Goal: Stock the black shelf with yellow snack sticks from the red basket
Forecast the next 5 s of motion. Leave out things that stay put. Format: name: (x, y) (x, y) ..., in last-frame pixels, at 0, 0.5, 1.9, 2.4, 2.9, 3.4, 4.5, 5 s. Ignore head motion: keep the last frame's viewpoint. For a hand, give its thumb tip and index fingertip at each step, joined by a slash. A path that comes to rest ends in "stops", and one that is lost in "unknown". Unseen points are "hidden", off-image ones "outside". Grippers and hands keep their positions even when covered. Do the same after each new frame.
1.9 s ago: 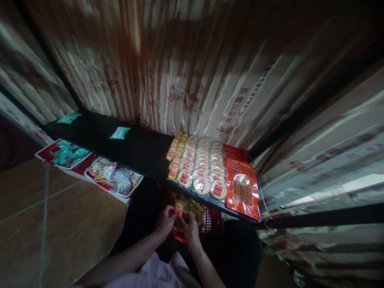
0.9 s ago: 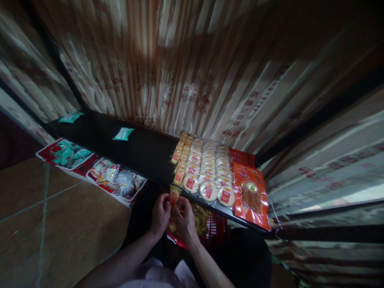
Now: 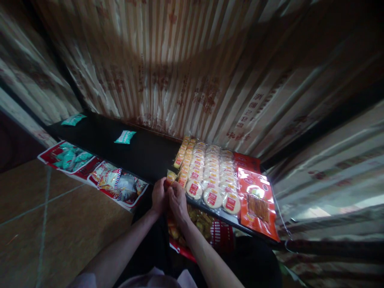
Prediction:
yellow snack stick with red label: (170, 178) (171, 176) (175, 166) (176, 168) (177, 164) (179, 163) (180, 161) (176, 167)
left hand: (169, 187)/(167, 179) (170, 184)/(167, 177) (176, 169)/(175, 163) (177, 170)/(175, 166) (175, 169)/(173, 163) (176, 168)/(175, 161) (177, 158)/(176, 152) (177, 191)/(177, 184)
right hand: (172, 188)/(169, 182) (172, 187)/(170, 181) (184, 185)/(182, 175) (182, 184)/(181, 175) (185, 186)/(182, 174) (185, 186)/(184, 174) (186, 187)/(184, 174) (191, 203)/(187, 194)

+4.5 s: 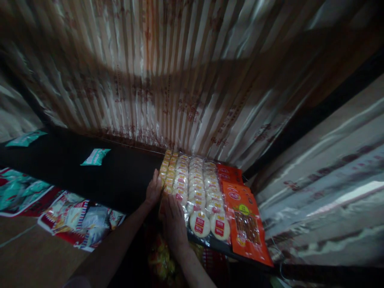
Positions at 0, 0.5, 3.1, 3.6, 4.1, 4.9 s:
yellow snack stick with red label: (161, 181) (156, 189) stops
left hand: (157, 178)/(157, 171) (157, 224)/(158, 213) unknown
right hand: (168, 215)/(164, 198) (173, 238)/(168, 227) unknown

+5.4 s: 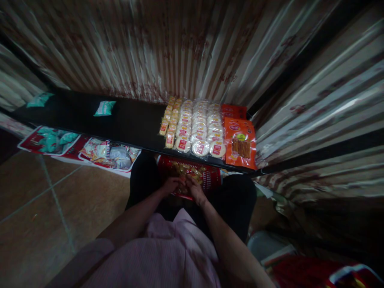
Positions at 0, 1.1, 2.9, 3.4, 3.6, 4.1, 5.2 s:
yellow snack stick with red label: (183, 182) (184, 179) (182, 177) (180, 173) (176, 169) (164, 148) (161, 133)
left hand: (177, 187)/(184, 186) (184, 182)/(183, 179) (181, 180)/(180, 177) (176, 179)/(177, 175) (173, 177)/(172, 170) (164, 157)/(160, 151) (160, 138)/(160, 134)

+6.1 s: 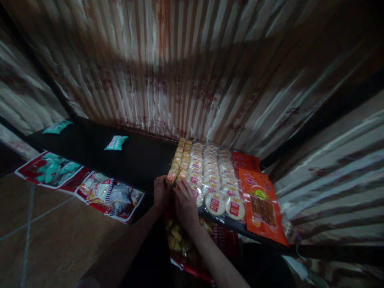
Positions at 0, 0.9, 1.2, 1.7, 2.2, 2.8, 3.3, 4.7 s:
yellow snack stick with red label: (170, 178) (173, 176) (172, 175) (173, 175) (173, 175) (175, 172) (175, 173) (174, 178)
left hand: (168, 182)/(168, 179) (172, 178)/(173, 171) (171, 177)/(171, 169) (171, 177)/(171, 170) (174, 180)/(172, 172) (176, 180)/(174, 169) (174, 176)/(170, 168) (174, 159)/(176, 155)
right hand: (179, 195)/(172, 189) (181, 193)/(178, 183) (179, 191)/(178, 182) (180, 187)/(182, 175) (180, 186)/(183, 175) stops

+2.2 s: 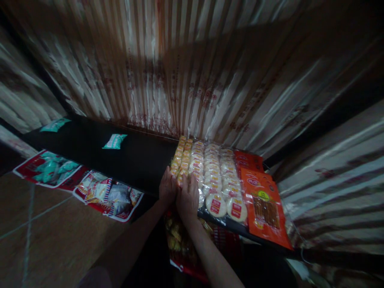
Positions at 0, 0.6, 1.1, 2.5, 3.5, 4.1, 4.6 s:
left hand: (174, 180)/(172, 172) (176, 179)/(174, 168) (174, 176)/(170, 167) (174, 159)/(176, 154) (171, 150)/(176, 147) (174, 143)/(181, 143) (174, 137)/(182, 139)

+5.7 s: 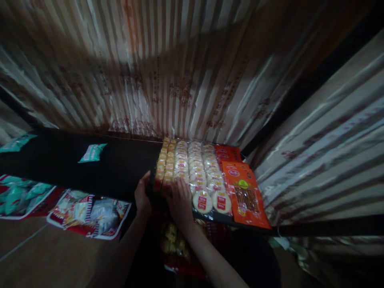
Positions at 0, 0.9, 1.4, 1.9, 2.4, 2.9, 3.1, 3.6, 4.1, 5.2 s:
left hand: (140, 180)/(148, 173) (181, 217)/(187, 214) (180, 214)/(186, 207) (183, 216)/(189, 209) (189, 211)/(194, 205) (188, 207)/(191, 201) (188, 208)/(191, 201) (206, 210)/(210, 196) stops
right hand: (170, 194)/(171, 182) (201, 217)/(198, 208) (201, 215)/(196, 205) (219, 219)/(214, 210) (219, 211)/(217, 202) (209, 205)/(215, 194) (209, 204)/(214, 192) (209, 205)/(216, 193) (208, 190)/(208, 178) (191, 161)/(193, 154)

